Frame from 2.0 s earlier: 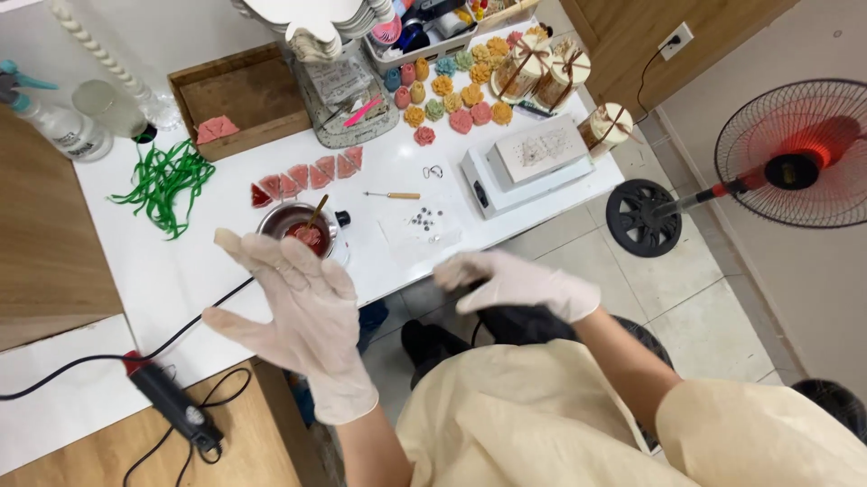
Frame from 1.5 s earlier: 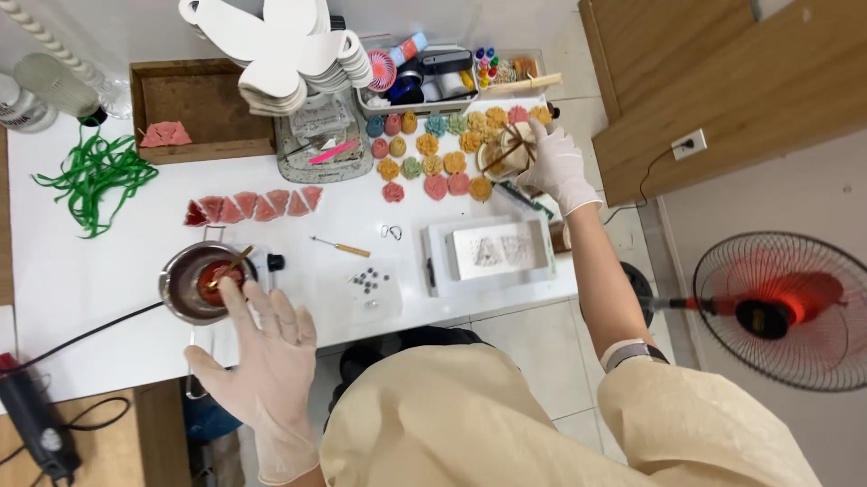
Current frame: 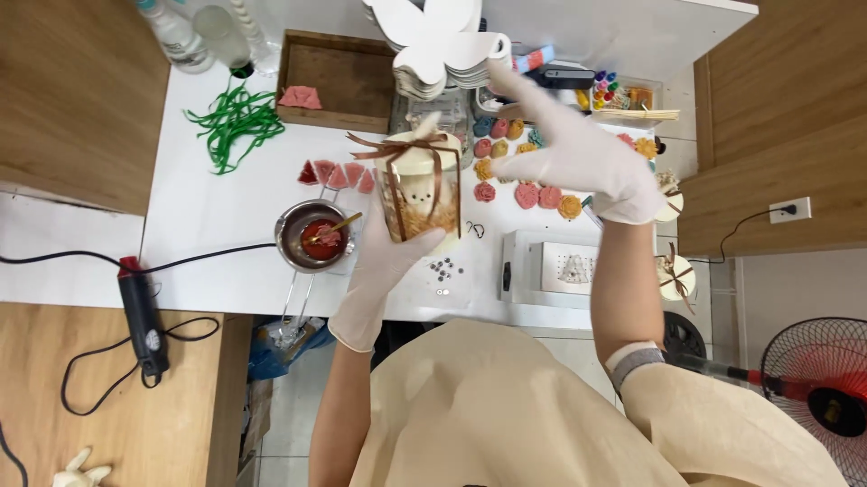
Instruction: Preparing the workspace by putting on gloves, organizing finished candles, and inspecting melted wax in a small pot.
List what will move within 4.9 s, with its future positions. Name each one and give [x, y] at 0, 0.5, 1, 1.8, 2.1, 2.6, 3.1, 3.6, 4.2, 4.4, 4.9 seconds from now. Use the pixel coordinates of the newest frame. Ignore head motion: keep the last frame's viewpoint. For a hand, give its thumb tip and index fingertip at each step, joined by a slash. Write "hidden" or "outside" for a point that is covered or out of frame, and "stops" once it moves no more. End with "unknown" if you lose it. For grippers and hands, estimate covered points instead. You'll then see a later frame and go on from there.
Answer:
ribbon-tied candle jar: [420, 187] [360, 178] [300, 202] [219, 302] [165, 282] [190, 161] [204, 148] [181, 94] stops
ribbon-tied candle jar: [662, 200] [662, 200] [638, 209] [654, 190] [643, 192] [476, 153] [551, 215] [416, 169] [201, 165] [177, 164] [185, 148]
left hand: [440, 232]/[403, 170] [395, 210]/[337, 155] [340, 243]/[268, 210] [279, 300]/[193, 319] [235, 279]/[176, 298] [245, 163]/[189, 166] [253, 151]/[193, 175] [311, 193]/[274, 164] [315, 215]/[242, 180] [252, 175]/[194, 165] [234, 158]/[177, 158]
right hand: [496, 171]/[494, 63] [661, 205]/[737, 170] [633, 231]/[692, 183] [638, 201]/[694, 172] [642, 203]/[679, 171] [510, 198]/[521, 99] [577, 267]/[611, 166] [453, 235]/[472, 124] [269, 245]/[229, 111] [334, 222]/[328, 82] [554, 275]/[626, 206]

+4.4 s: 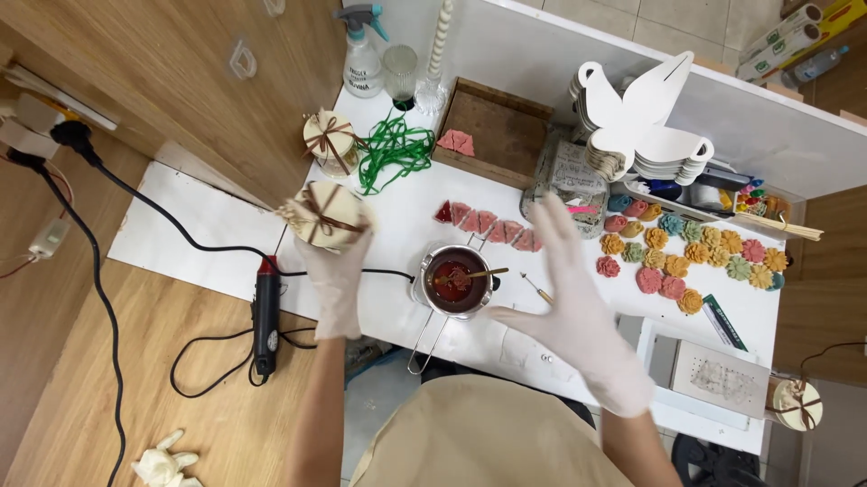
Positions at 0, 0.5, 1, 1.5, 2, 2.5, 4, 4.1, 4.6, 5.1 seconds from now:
ribbon-tied candle jar: [327, 219] [309, 186] [296, 184] stops
ribbon-tied candle jar: [794, 403] [794, 403] [794, 403] [794, 403] [832, 442] [819, 430] [405, 371] [335, 299] [264, 234] [267, 228]
left hand: [373, 230]/[321, 209] [339, 197]/[288, 186] [268, 209]/[285, 195] [388, 255]/[318, 251] [679, 344]/[660, 293] [683, 350]/[681, 310] [457, 313]/[375, 269] [412, 287]/[332, 248] [303, 217]/[258, 247] [290, 221]/[260, 244]
right hand: [486, 323]/[530, 205] [659, 402]/[751, 354] [673, 433]/[765, 408] [694, 435]/[781, 414] [671, 421]/[722, 387] [690, 412]/[727, 383] [450, 370]/[418, 256] [430, 360]/[393, 245] [504, 335]/[499, 244] [519, 329]/[526, 246]

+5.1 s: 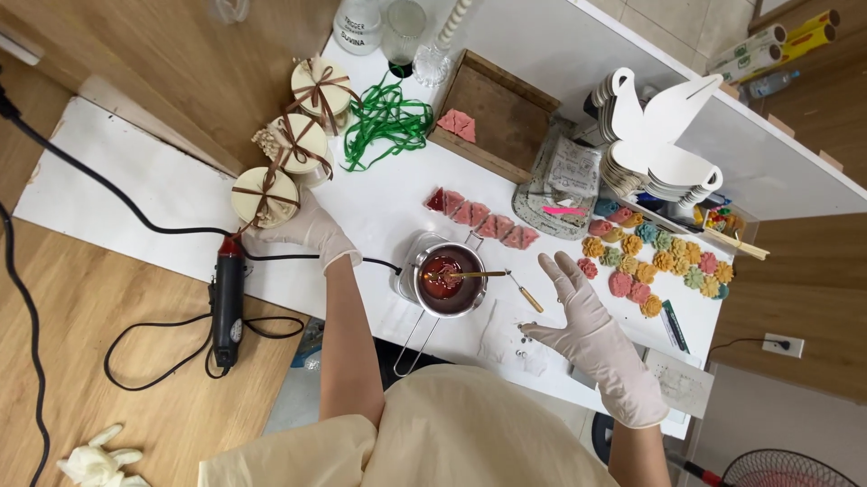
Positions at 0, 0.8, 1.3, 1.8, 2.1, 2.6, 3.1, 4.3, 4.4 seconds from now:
ribbon-tied candle jar: [266, 199] [287, 155] [315, 149] stops
bundle of green ribbons: [386, 122] [386, 122] [386, 122] [398, 125] [388, 155] [390, 143] [380, 133] [370, 112] [370, 112]
left hand: [285, 188]/[246, 208] [260, 178]/[258, 182] [377, 187]/[368, 151] [410, 147]/[384, 95] [402, 156]/[399, 152] [392, 142]/[379, 129] [389, 174]/[368, 158] [507, 215]/[471, 182] [494, 206]/[460, 179]
right hand: [525, 333]/[544, 256] [533, 334]/[550, 261] [540, 342]/[564, 268] [575, 384]/[606, 324] [579, 391]/[600, 340] [574, 384]/[592, 336] [574, 383]/[593, 333] [485, 393]/[500, 388] [489, 397]/[501, 397]

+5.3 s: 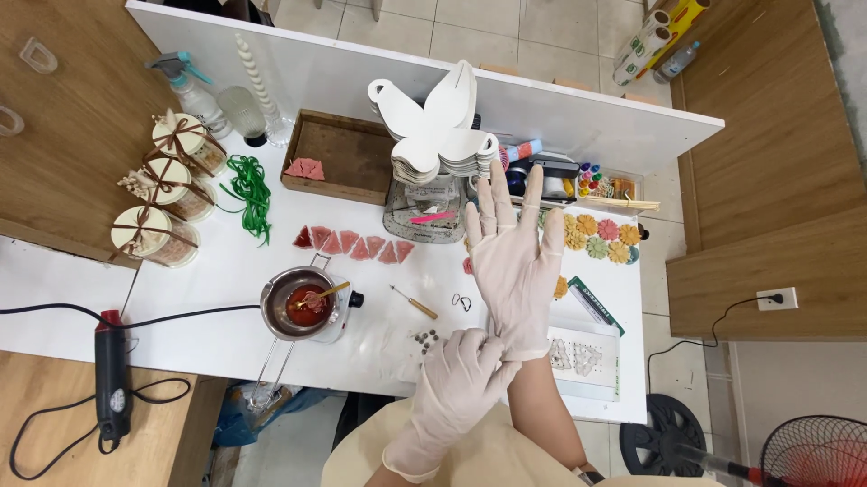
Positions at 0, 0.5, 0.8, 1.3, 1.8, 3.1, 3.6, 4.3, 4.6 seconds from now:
small steel wax melting pot: [298, 302] [298, 302] [298, 302] [298, 302] [277, 289] [275, 291] [274, 293] [267, 289] [269, 288]
small gold spoon: [329, 292] [329, 292] [329, 292] [329, 292] [284, 268] [273, 290] [268, 285] stops
left hand: [515, 364]/[494, 355] [512, 394]/[523, 375] [497, 366]/[492, 357] [296, 362]/[244, 337] [297, 351]/[300, 341] [298, 347]/[307, 339] [298, 348]/[308, 340] [274, 339]/[304, 338] [277, 339]/[308, 340]
right hand: [562, 209]/[539, 163] [574, 210]/[549, 168] [551, 200]/[516, 172] [348, 300]/[360, 264] [303, 273]/[299, 275] [315, 282]/[314, 280] [304, 279]/[304, 278] stops

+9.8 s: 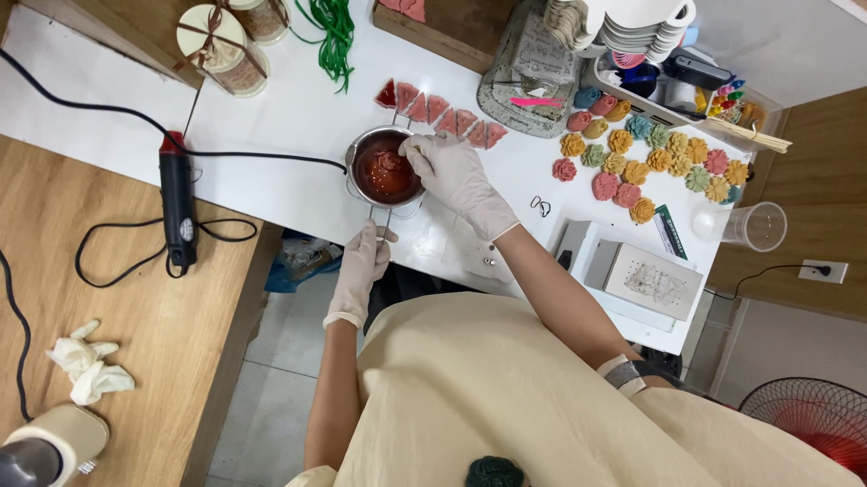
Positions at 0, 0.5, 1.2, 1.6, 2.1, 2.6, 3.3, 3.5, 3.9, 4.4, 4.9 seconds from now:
small steel wax melting pot: [386, 166] [494, 177] [646, 247] [658, 258] [652, 264] [644, 255] [629, 236] [628, 234] [628, 235] [624, 237] [634, 249]
small gold spoon: [405, 153] [540, 199] [698, 286] [690, 303] [653, 301] [657, 303] [661, 312] [659, 314] [663, 322] [665, 328] [644, 298]
left hand: [369, 220]/[394, 240] [449, 232]/[459, 258] [580, 284]/[575, 309] [591, 289]/[576, 312] [586, 288]/[570, 306] [578, 279]/[566, 299] [563, 262]/[552, 283] [563, 261]/[552, 282] [563, 261]/[552, 281] [559, 262]/[549, 282] [570, 274]/[557, 292]
right hand: [412, 157]/[407, 153] [563, 197]/[546, 199] [724, 296]/[700, 289] [726, 318]/[701, 307] [694, 321]/[672, 312] [699, 327]/[677, 316] [704, 337]/[680, 326] [701, 339]/[677, 328] [697, 346]/[674, 337] [687, 349]/[668, 341] [668, 316]/[648, 306]

